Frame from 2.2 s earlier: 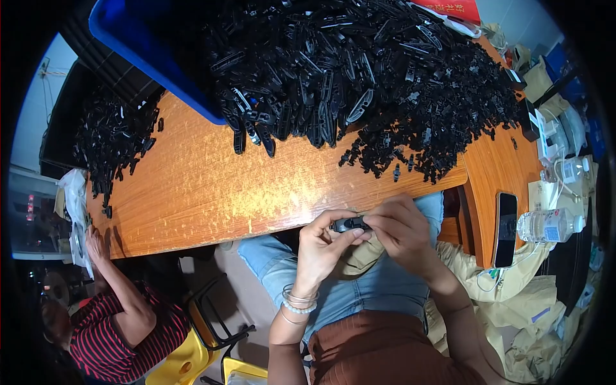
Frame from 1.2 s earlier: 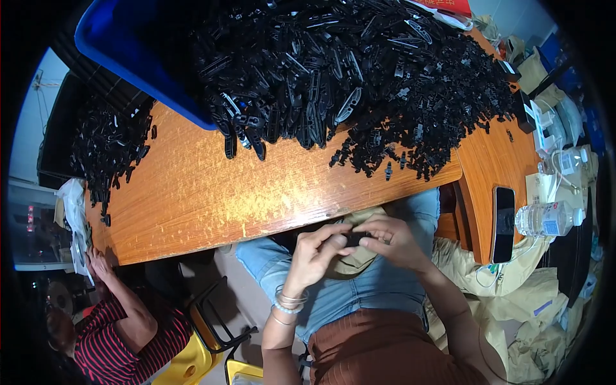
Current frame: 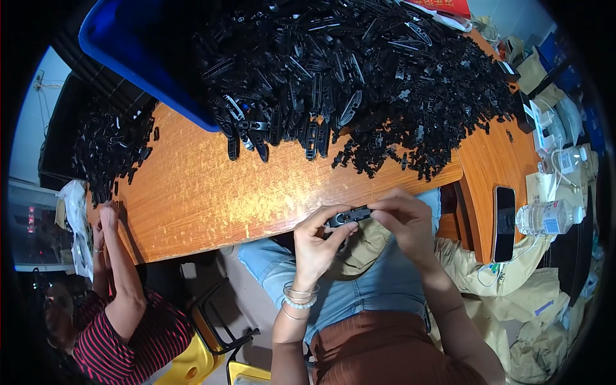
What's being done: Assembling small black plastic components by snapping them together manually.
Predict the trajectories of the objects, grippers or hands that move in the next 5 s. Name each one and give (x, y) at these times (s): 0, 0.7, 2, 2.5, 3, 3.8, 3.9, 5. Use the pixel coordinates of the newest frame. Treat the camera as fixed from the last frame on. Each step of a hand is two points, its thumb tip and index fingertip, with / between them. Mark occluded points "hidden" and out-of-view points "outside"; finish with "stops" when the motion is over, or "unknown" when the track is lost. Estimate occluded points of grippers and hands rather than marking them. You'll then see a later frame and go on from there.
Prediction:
long black plastic shell: hidden (312, 141) (301, 157) (329, 217) (350, 219) (343, 229) (343, 228) hidden
small black plastic clip: hidden hidden (383, 170) (365, 207) (356, 212) hidden hidden hidden
left hand: (350, 224)/(346, 208) (355, 233)/(349, 217) (301, 164)/(299, 147) (339, 225)/(327, 211) (346, 229)/(340, 205) (354, 232)/(351, 217) (353, 232)/(351, 217) (321, 152)/(308, 153)
right hand: (379, 212)/(374, 204) (372, 220)/(368, 214) (389, 171)/(389, 166) (374, 207)/(370, 200) (366, 217)/(364, 208) (367, 219)/(366, 215) (367, 220)/(367, 215) (369, 178)/(376, 173)

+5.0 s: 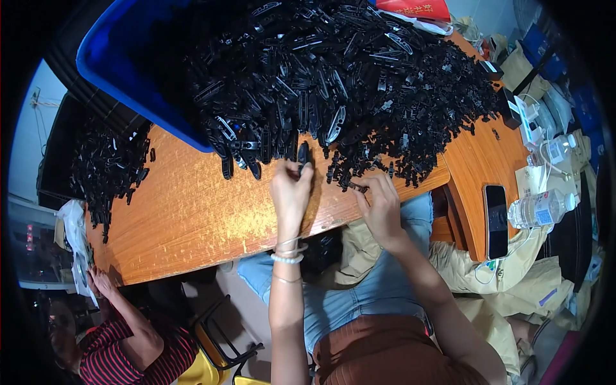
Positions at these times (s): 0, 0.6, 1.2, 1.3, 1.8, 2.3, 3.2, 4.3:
long black plastic shell: (302, 158) (338, 219) (343, 228) (345, 227) (348, 235) hidden hidden hidden
long black plastic shell: hidden hidden hidden hidden hidden hidden (327, 202) (349, 225)
small black plastic clip: (359, 188) (351, 213) hidden hidden hidden hidden hidden hidden
small black plastic clip: hidden hidden hidden hidden hidden hidden (371, 162) (347, 220)
left hand: (309, 167)/(297, 170) (341, 228)/(336, 212) (355, 232)/(348, 217) (354, 232)/(349, 218) (343, 234)/(347, 225) (339, 133)/(331, 128) (330, 210)/(324, 195) (342, 232)/(330, 206)
right hand: (357, 189)/(363, 184) (368, 217)/(365, 210) (370, 225)/(365, 220) (371, 226)/(366, 222) (363, 239)/(354, 225) (376, 164)/(372, 155) (379, 166)/(380, 159) (360, 218)/(354, 212)

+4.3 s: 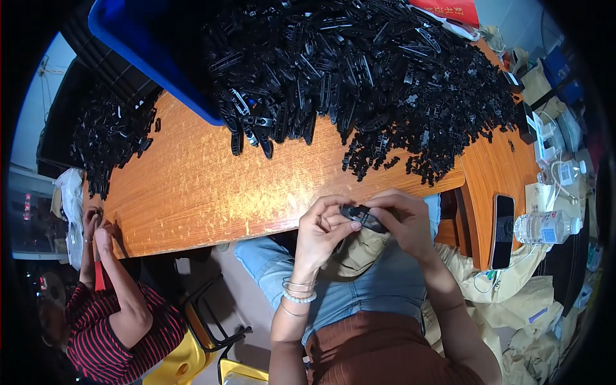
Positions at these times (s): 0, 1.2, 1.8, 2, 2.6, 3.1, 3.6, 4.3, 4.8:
long black plastic shell: hidden hidden (338, 151) (349, 191) (350, 205) hidden hidden hidden hidden
long black plastic shell: hidden hidden hidden hidden hidden hidden (316, 103) (354, 196) (347, 218)
small black plastic clip: hidden hidden (382, 174) (368, 188) hidden hidden hidden hidden hidden
small black plastic clip: hidden hidden hidden hidden hidden hidden (367, 177) (357, 200) hidden
left hand: (354, 222)/(344, 195) (362, 143)/(358, 137) (354, 155)/(336, 143) (351, 198)/(348, 183) (352, 211)/(350, 197) (312, 131)/(307, 127) (321, 103)/(315, 101) (349, 210)/(345, 202) (355, 225)/(350, 210)
right hand: (374, 210)/(369, 203) (392, 178)/(391, 172) (386, 183)/(388, 176) (379, 190)/(377, 184) (364, 210)/(360, 193) (384, 172)/(383, 165) (375, 183)/(378, 181) (367, 205)/(365, 196) (370, 218)/(367, 212)

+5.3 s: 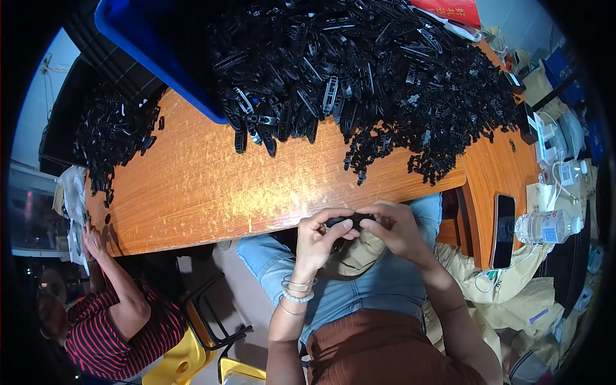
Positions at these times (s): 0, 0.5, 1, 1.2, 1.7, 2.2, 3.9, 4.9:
long black plastic shell: hidden hidden (323, 157) (319, 161) (342, 213) (342, 216) hidden hidden
small black plastic clip: hidden hidden (362, 186) (360, 192) (355, 210) hidden hidden hidden
left hand: (348, 223)/(350, 214) (316, 136)/(306, 134) (312, 168)/(307, 162) (318, 174)/(315, 166) (346, 223)/(344, 207) (351, 224)/(349, 210) (319, 187)/(310, 189) (325, 187)/(317, 180)
right hand: (364, 225)/(359, 213) (364, 184)/(360, 179) (371, 188)/(368, 179) (374, 192)/(370, 184) (368, 210)/(365, 205) (368, 214)/(366, 208) (376, 145)/(378, 139) (381, 119)/(377, 107)

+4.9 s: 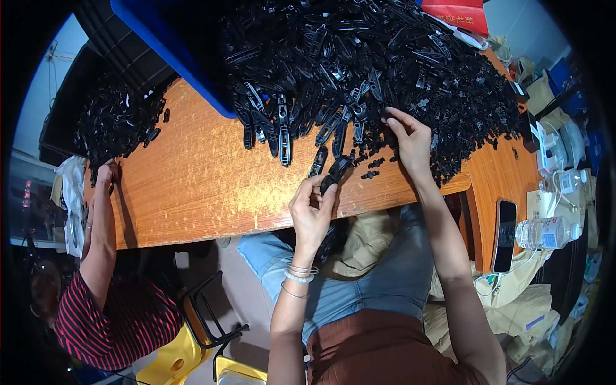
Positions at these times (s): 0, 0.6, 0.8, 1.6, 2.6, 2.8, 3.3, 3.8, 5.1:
long black plastic shell: (318, 163) (318, 163) (318, 163) (317, 166) (349, 221) (349, 222) (358, 225) hidden hidden
long black plastic shell: (335, 174) (345, 203) (343, 204) hidden hidden hidden hidden hidden hidden
long black plastic shell: (339, 139) (339, 139) (339, 139) (339, 139) (339, 139) (339, 139) (339, 139) (331, 144) (354, 212)
small black plastic clip: (385, 115) (355, 198) hidden hidden hidden hidden hidden hidden hidden
small black plastic clip: (370, 174) (370, 174) (370, 174) (367, 173) (358, 217) hidden hidden hidden hidden
left hand: (332, 187)/(324, 179) (348, 211)/(344, 196) (352, 210)/(346, 195) (317, 177)/(305, 171) (360, 228)/(352, 209) (359, 227)/(355, 214) (351, 222)/(353, 217) (338, 150)/(323, 149) (362, 222)/(356, 206)
right hand: (389, 121)/(385, 109) (364, 197)/(364, 194) (369, 196)/(370, 191) (368, 179)/(365, 175) (369, 215)/(367, 208) (372, 215)/(368, 210) (371, 226)/(368, 213) (376, 165)/(375, 162) (379, 207)/(373, 200)

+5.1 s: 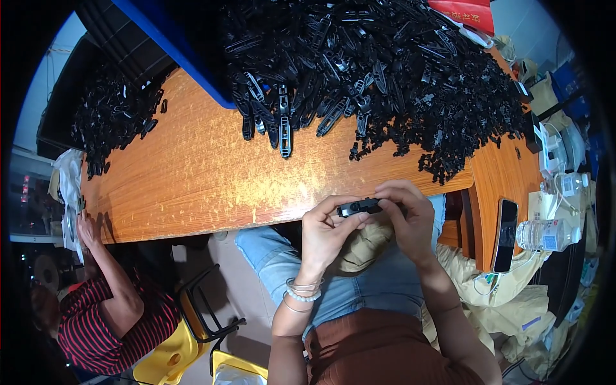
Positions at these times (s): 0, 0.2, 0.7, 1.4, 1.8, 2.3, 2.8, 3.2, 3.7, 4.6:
long black plastic shell: (286, 138) (286, 138) (286, 138) (302, 156) (339, 201) (345, 200) (350, 227) hidden hidden hidden
long black plastic shell: (330, 118) (330, 118) (330, 118) (330, 118) (330, 118) (330, 118) (330, 118) (328, 113) (339, 193) (353, 229)
small black plastic clip: hidden hidden hidden (360, 170) (349, 199) hidden hidden hidden hidden hidden
small black plastic clip: hidden hidden hidden (354, 150) (354, 150) (354, 150) (354, 150) (355, 165) (357, 188) hidden
left hand: (364, 217)/(359, 200) (360, 212)/(355, 199) (304, 164)/(290, 156) (305, 161)/(298, 156) (344, 209)/(345, 194) (350, 209)/(348, 197) (340, 172)/(338, 168) (325, 127)/(325, 114) (341, 201)/(337, 186) (352, 177)/(354, 178)
right hand: (383, 203)/(377, 195) (376, 209)/(375, 193) (366, 198)/(361, 190) (366, 178)/(369, 175) (364, 199)/(361, 195) (365, 207)/(362, 196) (365, 220)/(356, 210) (351, 149)/(354, 149) (369, 185)/(362, 179) (370, 222)/(364, 215)

